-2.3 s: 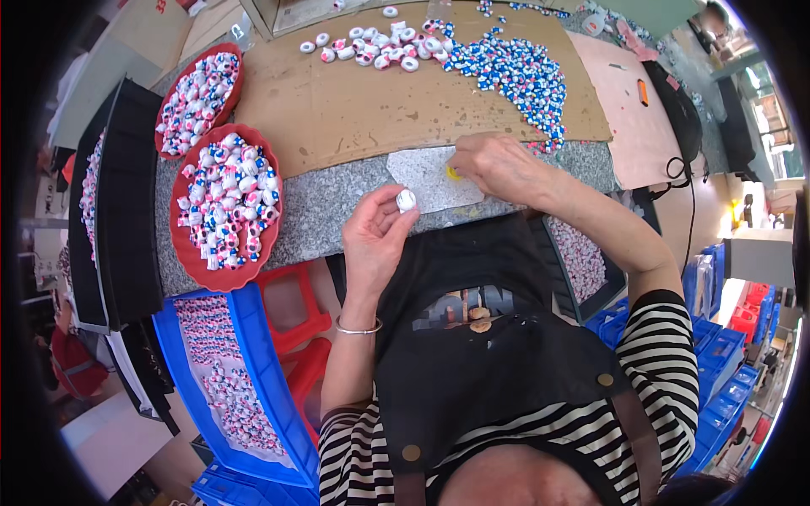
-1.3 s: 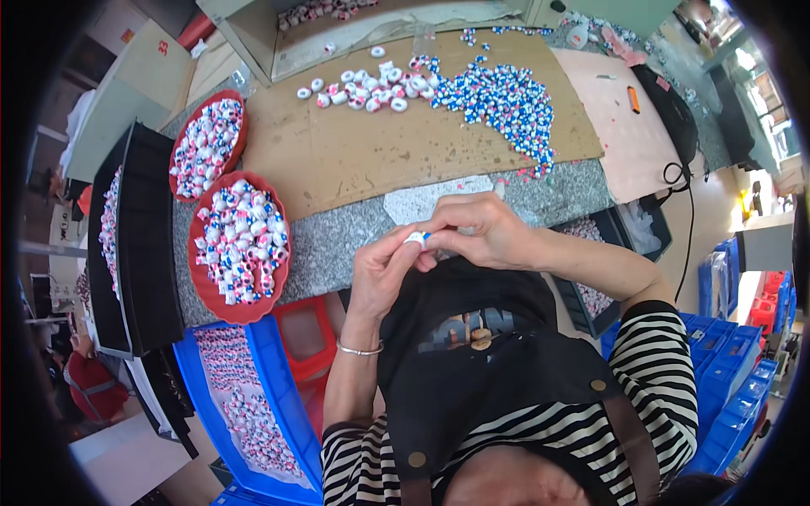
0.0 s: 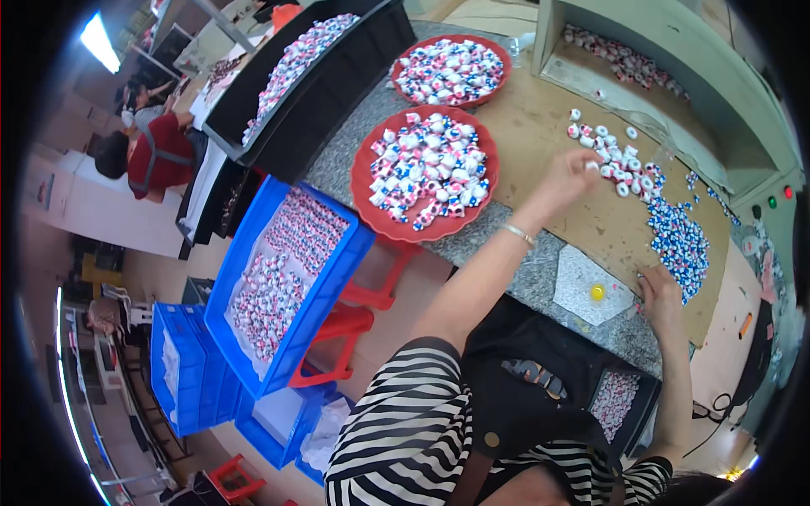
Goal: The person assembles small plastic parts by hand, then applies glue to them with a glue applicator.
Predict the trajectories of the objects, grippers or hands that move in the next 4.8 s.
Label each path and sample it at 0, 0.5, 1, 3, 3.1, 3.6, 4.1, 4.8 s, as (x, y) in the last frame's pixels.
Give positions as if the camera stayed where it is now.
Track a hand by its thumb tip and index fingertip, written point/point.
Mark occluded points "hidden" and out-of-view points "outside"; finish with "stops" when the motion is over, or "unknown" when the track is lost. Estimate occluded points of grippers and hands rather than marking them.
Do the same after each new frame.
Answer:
white and pink plastic toy body: (591, 166) (559, 286) (559, 290) hidden hidden hidden hidden hidden
white and pink plastic toy body: (573, 130) (573, 130) (573, 130) hidden hidden (565, 213) (549, 288) (580, 306)
small blue and white plastic part: hidden hidden hidden hidden hidden (613, 290) (606, 298) (594, 310)
left hand: (597, 177)/(599, 165) (554, 289)/(561, 272) (547, 301)/(557, 277) (566, 129)/(570, 120) (566, 128)/(568, 121) (567, 216)/(569, 202) (547, 303)/(555, 279) (577, 314)/(591, 302)
right hand: (644, 281)/(643, 272) (628, 293)/(630, 282) (601, 303)/(600, 297) (643, 272)/(642, 265) (640, 279)/(641, 272) (617, 298)/(619, 291) (604, 297)/(606, 295) (596, 317)/(594, 309)

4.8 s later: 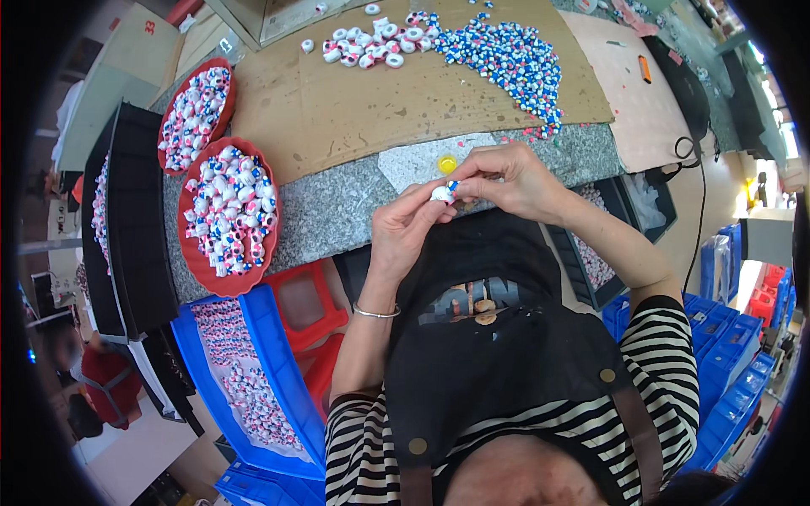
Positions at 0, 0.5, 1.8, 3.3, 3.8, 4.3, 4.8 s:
white and pink plastic toy body: (442, 195) (389, 210) hidden hidden hidden hidden hidden
small blue and white plastic part: (453, 187) (415, 197) hidden hidden hidden hidden hidden
left hand: (443, 205)/(446, 182) (398, 210)/(402, 193) (226, 250)/(214, 252) unknown
right hand: (461, 192)/(452, 187) (422, 211)/(406, 196) (270, 186)/(232, 188) (579, 72)/(576, 63) (565, 76)/(561, 67) (603, 86)/(597, 79) (509, 88)/(498, 73)

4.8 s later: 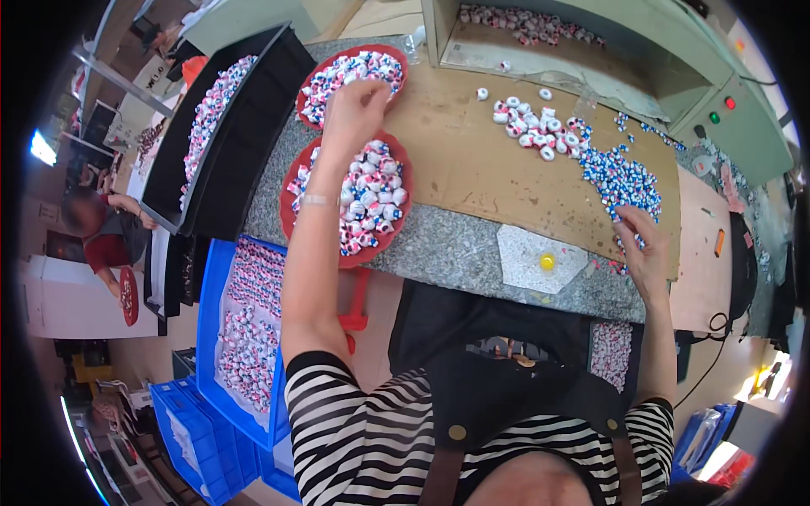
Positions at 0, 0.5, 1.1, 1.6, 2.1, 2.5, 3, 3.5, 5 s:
translucent white glue bottle: hidden hidden (364, 1) (354, 72) (590, 283) (633, 356) (634, 345) (643, 339) (641, 338)
thin metal blade: (711, 216) (711, 216) (711, 216) (711, 216) (711, 216) (716, 224) (672, 355) (662, 332) (659, 326)
left hand: (386, 91)/(385, 90) (430, 27)/(426, 20) (378, 4)/(364, 3) (355, 59)/(344, 38) (585, 294)/(599, 261) (631, 366)/(643, 347) (642, 352)/(641, 349) (656, 334)/(648, 343) (653, 330)/(645, 341)
right hand: (621, 227)/(620, 211) (652, 235)/(652, 224) (635, 234)/(638, 223) (695, 277)/(699, 272) (706, 217)/(707, 207) (714, 239)/(717, 234) (664, 362)/(662, 357) (656, 344)/(663, 338) (653, 341)/(658, 334)

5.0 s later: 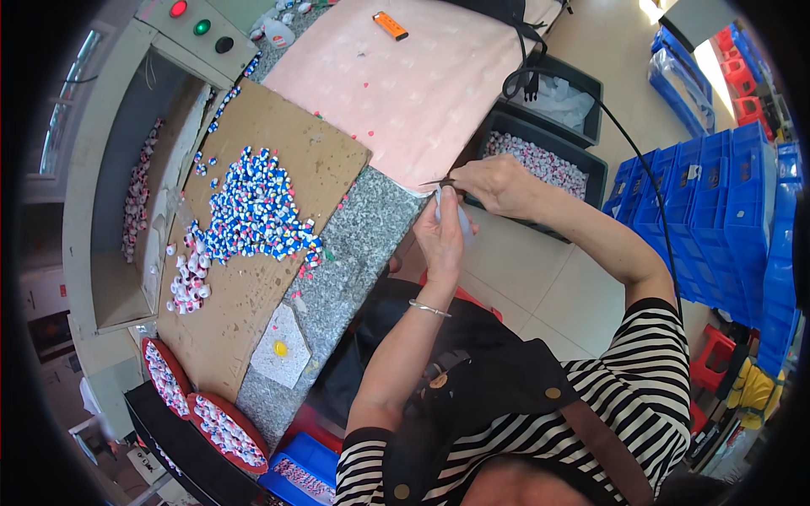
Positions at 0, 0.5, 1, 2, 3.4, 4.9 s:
right hand: (465, 191)/(456, 180) (463, 186)/(455, 190) (470, 182)/(466, 172) (472, 196)/(458, 178) (480, 189)/(475, 180) (474, 193)/(459, 177)

